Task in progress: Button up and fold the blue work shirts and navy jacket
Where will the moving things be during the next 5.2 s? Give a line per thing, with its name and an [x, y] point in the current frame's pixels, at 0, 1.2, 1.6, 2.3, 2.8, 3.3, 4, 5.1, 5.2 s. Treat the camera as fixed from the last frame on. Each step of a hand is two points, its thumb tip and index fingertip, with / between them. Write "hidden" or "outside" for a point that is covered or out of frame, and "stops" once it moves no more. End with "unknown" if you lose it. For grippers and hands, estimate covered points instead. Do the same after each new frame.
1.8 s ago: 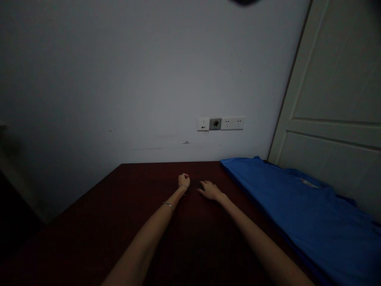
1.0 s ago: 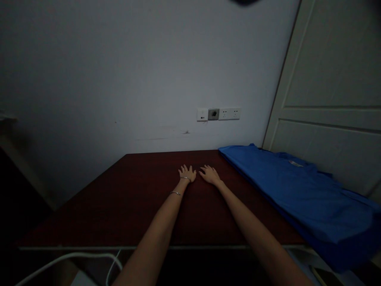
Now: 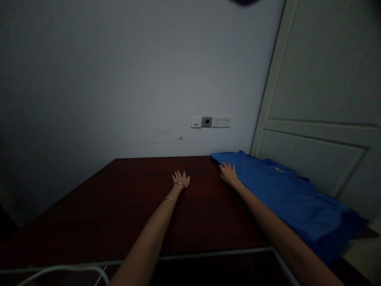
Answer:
blue work shirt with neon stripe: [280, 192] [280, 192] [279, 190] [280, 193] [258, 181] [212, 167] [179, 170] [185, 170] [186, 170]
folded navy jacket: [339, 237] [339, 237] [339, 237] [309, 177] [298, 181] [253, 173] [225, 172] [234, 181] [234, 181]
left hand: [189, 176]/[184, 172] [198, 171]/[198, 162] [218, 164]/[223, 163] [219, 163]/[218, 165] [207, 163]/[206, 165] [175, 170]/[175, 170] [149, 196]/[150, 195] [154, 183]/[151, 182] [154, 176]/[150, 178]
right hand: [221, 173]/[219, 166] [234, 177]/[229, 172] [233, 176]/[229, 170] [247, 194]/[239, 180] [252, 197]/[238, 185] [226, 184]/[213, 177] [208, 180]/[200, 176] [210, 182]/[207, 179] [210, 178]/[208, 177]

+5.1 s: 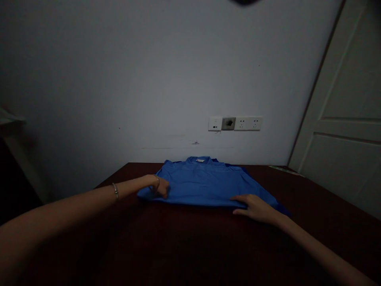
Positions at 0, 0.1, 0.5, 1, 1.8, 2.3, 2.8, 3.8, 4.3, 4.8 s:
blue work shirt with neon stripe: [201, 184] [202, 184] [203, 185] [202, 186] [207, 176] [209, 262] [208, 256] [201, 224] [200, 218] [200, 217]
left hand: [164, 198]/[160, 196] [164, 189]/[160, 190] [166, 166]/[162, 168] [168, 165]/[166, 165] [144, 150]/[150, 146] outside [126, 278]/outside [169, 185]/[167, 186] unknown
right hand: [236, 208]/[231, 200] [236, 202]/[232, 198] [241, 171]/[241, 169] [238, 168]/[241, 170] [279, 154]/[275, 153] unknown

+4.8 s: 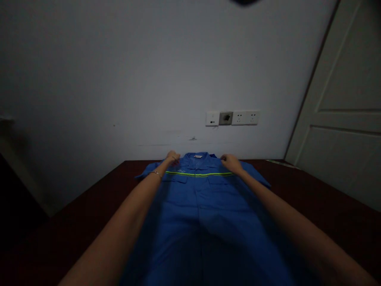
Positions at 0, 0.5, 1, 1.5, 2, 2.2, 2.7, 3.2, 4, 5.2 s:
blue work shirt with neon stripe: [198, 211] [199, 208] [198, 205] stops
left hand: [180, 156]/[181, 162] [191, 167]/[193, 172] [195, 173]/[196, 175] [195, 172]/[196, 174] [196, 172]/[196, 173] [196, 172]/[196, 173] [196, 171]/[197, 173] [198, 175]/[196, 178] [197, 177]/[197, 178] [195, 174]/[197, 172]
right hand: [223, 161]/[221, 160] [202, 172]/[199, 171] [202, 175]/[198, 174] [201, 174]/[198, 174] [201, 175]/[199, 173] [201, 175]/[199, 172] [198, 174]/[197, 171] [198, 173]/[197, 173] [199, 173]/[198, 174] [196, 174]/[198, 172]

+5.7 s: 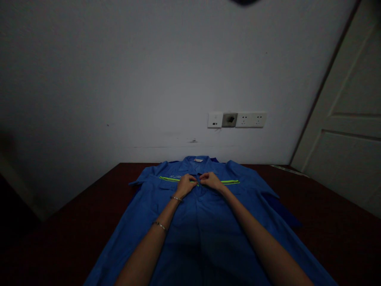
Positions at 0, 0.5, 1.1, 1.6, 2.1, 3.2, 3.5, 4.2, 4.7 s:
blue work shirt with neon stripe: [198, 214] [198, 215] [197, 215] [197, 216] [197, 215] [201, 233] [200, 234] [200, 227] [200, 226]
left hand: [196, 183]/[197, 181] [196, 182]/[198, 181] [198, 181]/[198, 181] [197, 183]/[199, 183] [195, 180]/[196, 180] [199, 198]/[197, 203] [198, 197]/[196, 204] [200, 195]/[195, 204] [200, 195]/[195, 200]
right hand: [201, 183]/[199, 179] [201, 182]/[199, 180] [201, 180]/[199, 180] [202, 180]/[200, 180] [204, 174]/[203, 176] [205, 197]/[201, 198] [204, 204]/[202, 202] [202, 202]/[202, 202] [201, 201]/[200, 200]

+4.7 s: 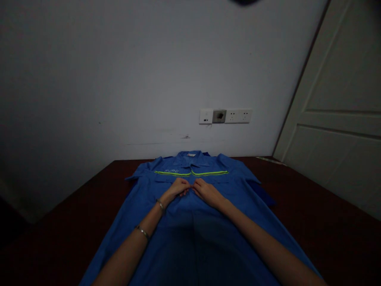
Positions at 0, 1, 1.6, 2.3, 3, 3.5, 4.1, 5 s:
left hand: [193, 185]/[188, 190] [194, 187]/[196, 184] [195, 188]/[197, 186] [193, 185]/[188, 190] [191, 185]/[187, 188] [193, 181]/[190, 187] [195, 188]/[199, 185] [190, 188]/[193, 184]
right hand: [194, 190]/[193, 189] [197, 185]/[194, 186] [197, 185]/[196, 187] [195, 190]/[193, 191] [195, 191]/[193, 191] [196, 188]/[194, 188] [196, 184]/[196, 187] [199, 184]/[199, 187]

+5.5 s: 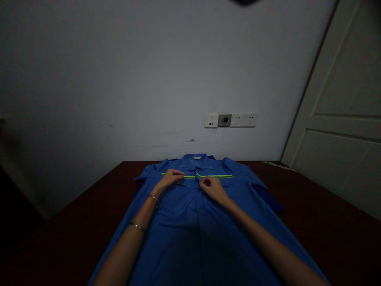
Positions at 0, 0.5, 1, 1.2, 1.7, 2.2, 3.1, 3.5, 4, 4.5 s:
blue work shirt with neon stripe: [198, 213] [198, 207] stops
left hand: [184, 177]/[185, 177] [170, 184]/[168, 186] [172, 184]/[171, 185] [172, 184]/[172, 185] [171, 183]/[173, 179] [172, 182]/[172, 182] [173, 183]/[172, 184] [172, 183]/[173, 182] [171, 182]/[172, 181] [170, 176]/[173, 175]
right hand: [201, 183]/[200, 186] [178, 181]/[176, 183] [175, 182]/[175, 184] [175, 182]/[174, 183] [176, 178]/[176, 179] [176, 178]/[176, 178] [176, 179]/[176, 181] [176, 180]/[176, 180] [177, 179]/[177, 180] [173, 176]/[174, 177]

